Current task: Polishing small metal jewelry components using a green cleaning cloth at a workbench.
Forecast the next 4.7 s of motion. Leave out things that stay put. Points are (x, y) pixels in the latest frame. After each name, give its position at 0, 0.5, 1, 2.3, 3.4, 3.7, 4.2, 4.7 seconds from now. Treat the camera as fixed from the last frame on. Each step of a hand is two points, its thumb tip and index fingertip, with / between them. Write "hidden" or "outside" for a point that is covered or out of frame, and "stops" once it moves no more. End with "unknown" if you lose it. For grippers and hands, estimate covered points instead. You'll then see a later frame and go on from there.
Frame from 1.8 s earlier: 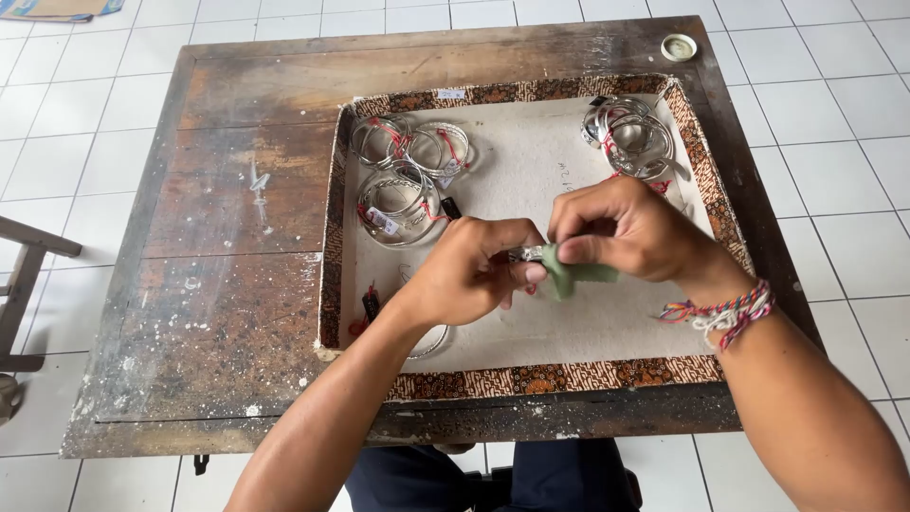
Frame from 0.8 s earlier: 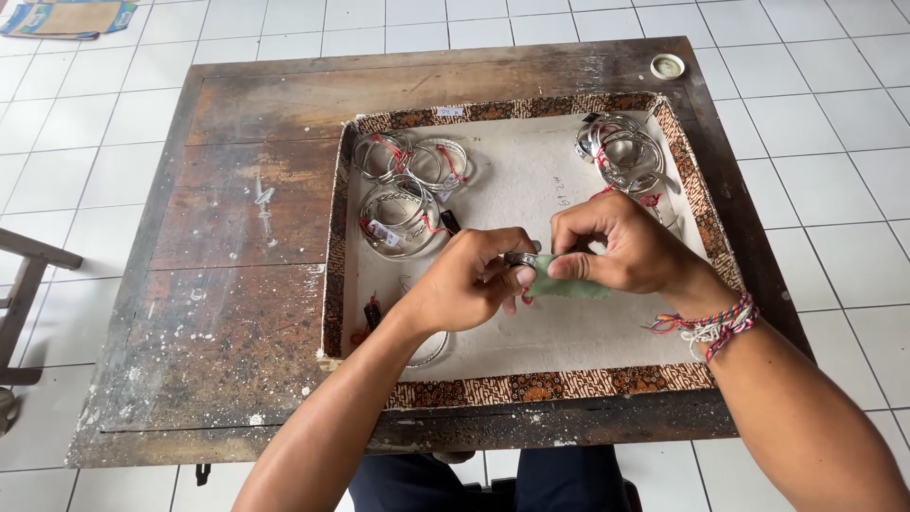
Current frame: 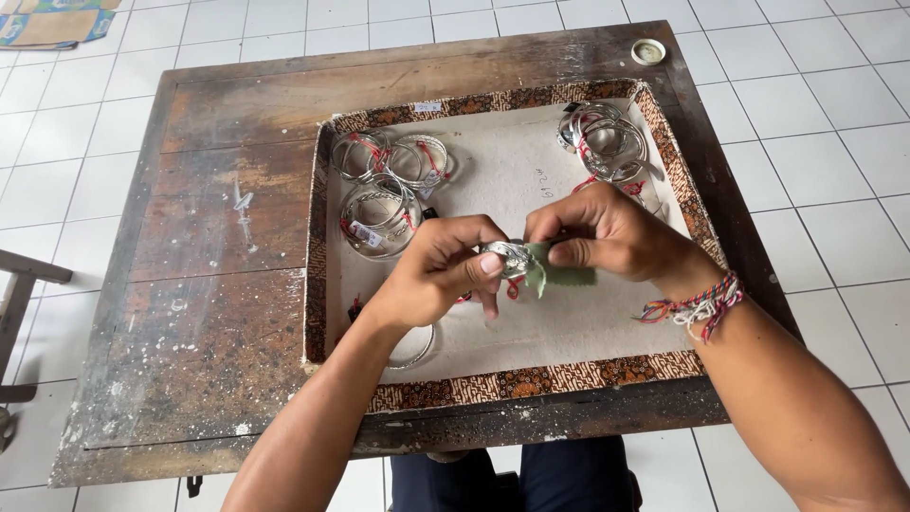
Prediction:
green polishing cloth: (555, 269) (536, 267) (536, 264) (529, 252) (528, 260) (535, 242) (538, 255) (540, 247)
left hand: (505, 260)/(509, 271) (513, 263)/(516, 271) (512, 256)/(517, 260) (510, 253)/(515, 253) (515, 264)/(517, 264) (504, 255)/(508, 260) (508, 254)/(519, 257) (507, 259)/(514, 264)
right hand: (535, 260)/(542, 274) (524, 258)/(544, 265) (523, 257)/(546, 265) (524, 253)/(528, 255) (519, 258)/(521, 252) (533, 236)/(532, 243) (526, 250)/(528, 257) (538, 242)/(538, 253)

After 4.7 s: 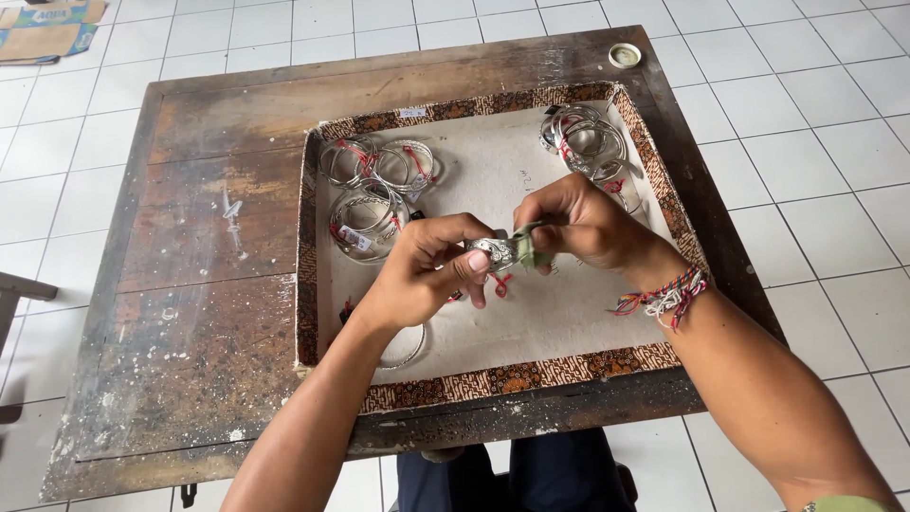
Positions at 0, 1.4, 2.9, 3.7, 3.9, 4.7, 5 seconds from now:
green polishing cloth: (525, 245) (531, 234) (515, 262) (526, 249) (531, 229) (492, 208) (502, 203)
wide silver bracelet with tags: (493, 250) (497, 250) (482, 261) (479, 259) (505, 260) (475, 215) (480, 215)
left hand: (493, 256)/(500, 261) (495, 257)/(504, 259) (505, 272)/(503, 275) (508, 270)/(499, 279) (500, 268)/(491, 281) (471, 216)/(475, 237) (470, 217)/(473, 239)
right hand: (523, 239)/(523, 250) (526, 231)/(524, 242) (500, 269)/(521, 277) (498, 268)/(529, 269) (525, 229)/(536, 244) (479, 223)/(496, 215) (487, 214)/(511, 215)

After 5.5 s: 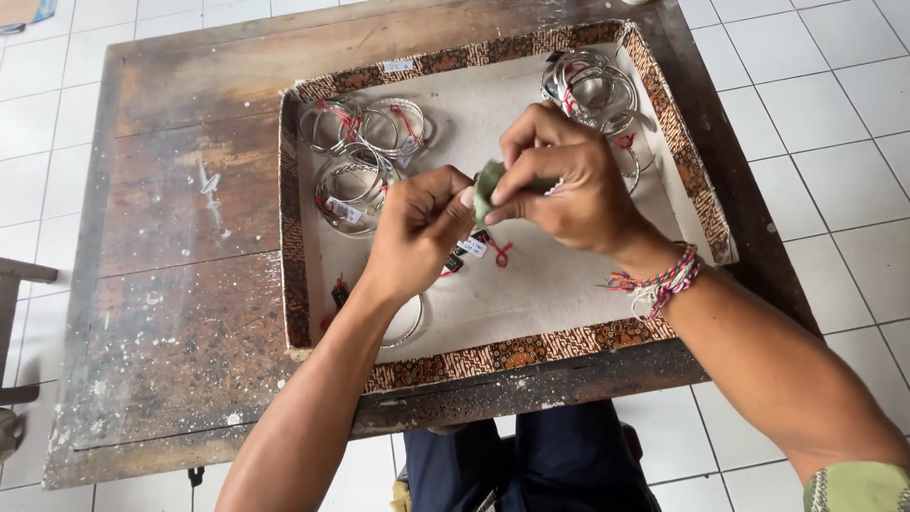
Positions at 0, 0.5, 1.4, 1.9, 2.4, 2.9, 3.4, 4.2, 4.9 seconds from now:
green polishing cloth: (493, 188) (499, 190) (515, 174) (523, 186) (512, 170) (509, 183) (526, 195) (536, 187) (500, 200)
wide silver bracelet with tags: (475, 191) (476, 188) (490, 196) (482, 218) (501, 214) (482, 214) (484, 217) (500, 210) (481, 208)
left hand: (475, 191)/(477, 220) (474, 187)/(476, 216) (475, 195)/(473, 225) (498, 231)/(499, 224) (504, 226)/(501, 226) (499, 222)/(497, 223) (502, 228)/(490, 227) (470, 212)/(506, 194) (483, 197)/(484, 226)
right hand: (478, 212)/(495, 205) (473, 224)/(494, 202) (503, 201)/(528, 184) (492, 229)/(521, 206) (506, 193)/(517, 174) (503, 194)/(509, 187) (488, 220)/(501, 209) (541, 183)/(546, 172) (492, 199)/(502, 188)

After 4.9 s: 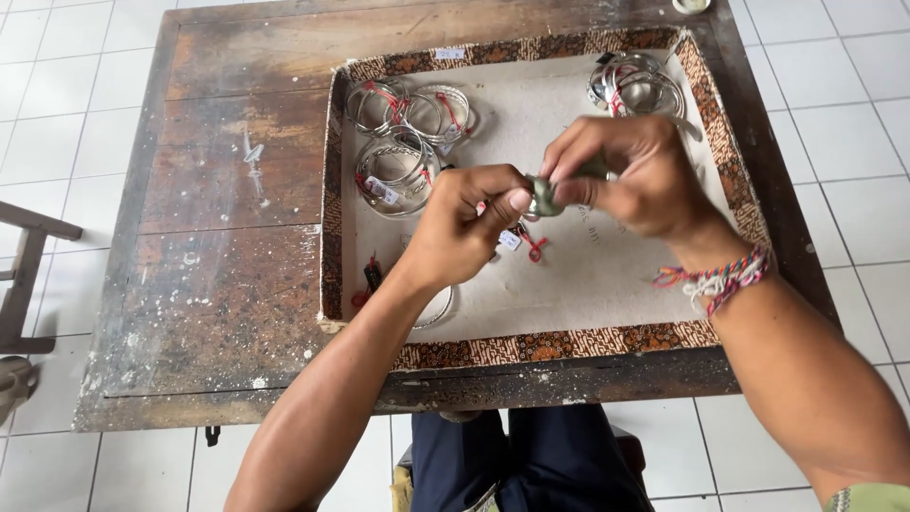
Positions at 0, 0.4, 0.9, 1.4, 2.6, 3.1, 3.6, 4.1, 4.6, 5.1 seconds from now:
green polishing cloth: (549, 193) (535, 152) (537, 175) (538, 200) (544, 216) (536, 209) (515, 214) (522, 196) (539, 194) (535, 192)
wide silver bracelet with tags: (530, 199) (520, 172) hidden hidden hidden hidden hidden hidden hidden hidden
left hand: (533, 189)/(531, 217) (514, 161)/(524, 186) (527, 181)/(531, 207) (537, 203)/(529, 226) (537, 201)/(534, 224) (530, 196)/(526, 206) (562, 201)/(535, 226) (535, 207)/(496, 208) (523, 199)/(506, 179) (532, 212)/(512, 174)
right hand: (540, 192)/(551, 181) (547, 174)/(550, 155) (536, 187)/(533, 151) (543, 214)/(540, 211) (548, 202)/(536, 211) (551, 204)/(533, 178) (528, 219)/(530, 207) (537, 183)/(535, 198) (556, 178)/(557, 190) (558, 178)/(555, 182)

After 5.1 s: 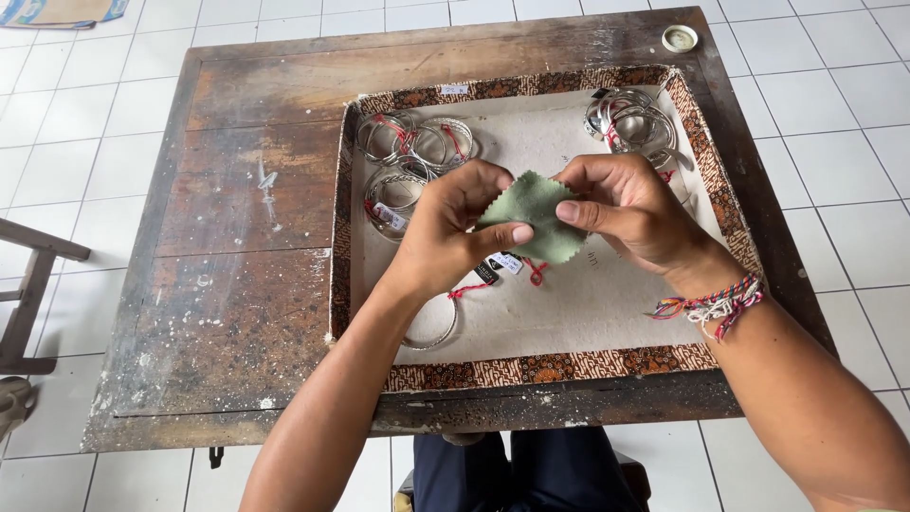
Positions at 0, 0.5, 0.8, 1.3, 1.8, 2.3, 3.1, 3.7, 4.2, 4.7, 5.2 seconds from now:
green polishing cloth: (535, 219) (540, 232) (540, 230) (546, 238) (541, 242) (529, 237) (535, 232) (548, 245) (559, 246) (547, 253) (544, 244)
left hand: (532, 238)/(513, 202) (549, 258)/(508, 272) (553, 250)/(499, 258) (555, 248)/(515, 274) (553, 248)/(494, 263) (531, 233)/(507, 246) (518, 225)/(505, 241) (523, 243)/(514, 260) (531, 251)/(519, 271) (536, 251)/(512, 271) (510, 245)/(513, 261)
right hand: (556, 207)/(553, 210) (555, 222)/(553, 226) (556, 219)/(548, 223) (561, 211)/(542, 216) (554, 234)/(535, 220) (556, 231)/(543, 236) (554, 216)/(538, 232) (570, 222)/(562, 251) (581, 236)/(573, 264) (557, 243)/(560, 263) (597, 241)/(569, 237)

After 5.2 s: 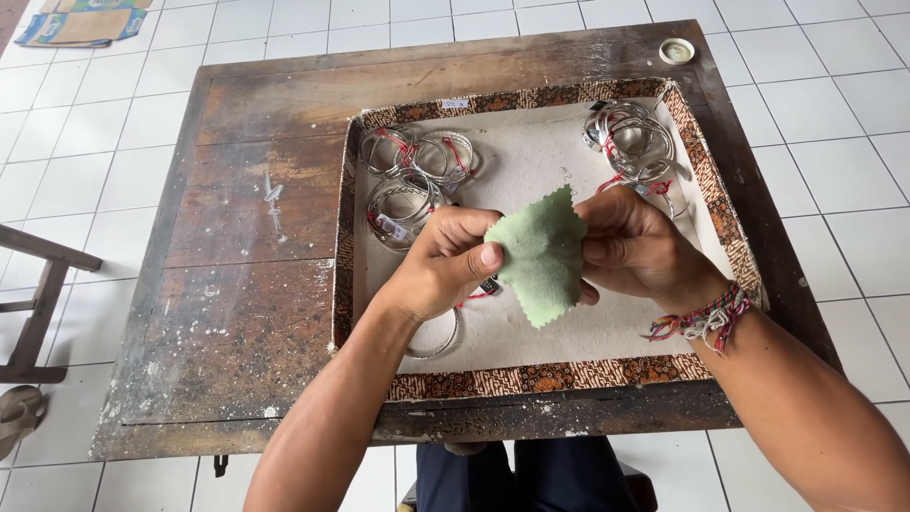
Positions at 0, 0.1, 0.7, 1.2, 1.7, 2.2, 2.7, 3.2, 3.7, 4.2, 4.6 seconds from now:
left hand: (506, 256)/(511, 271) (500, 247)/(513, 266) (505, 234)/(495, 251) (496, 225)/(500, 248) (498, 226)/(504, 247) (511, 227)/(504, 255) (510, 237)/(501, 269) (512, 261)/(524, 257) (508, 253)/(513, 248) (505, 237)/(506, 250) (515, 251)/(518, 255)
right hand: (592, 252)/(565, 247) (591, 252)/(570, 252) (573, 268)/(552, 266) (578, 257)/(554, 254) (575, 253)/(550, 255) (556, 239)/(552, 253) (559, 235)/(560, 258) (575, 245)/(549, 241) (566, 257)/(548, 255) (565, 264)/(548, 249) (586, 239)/(560, 235)

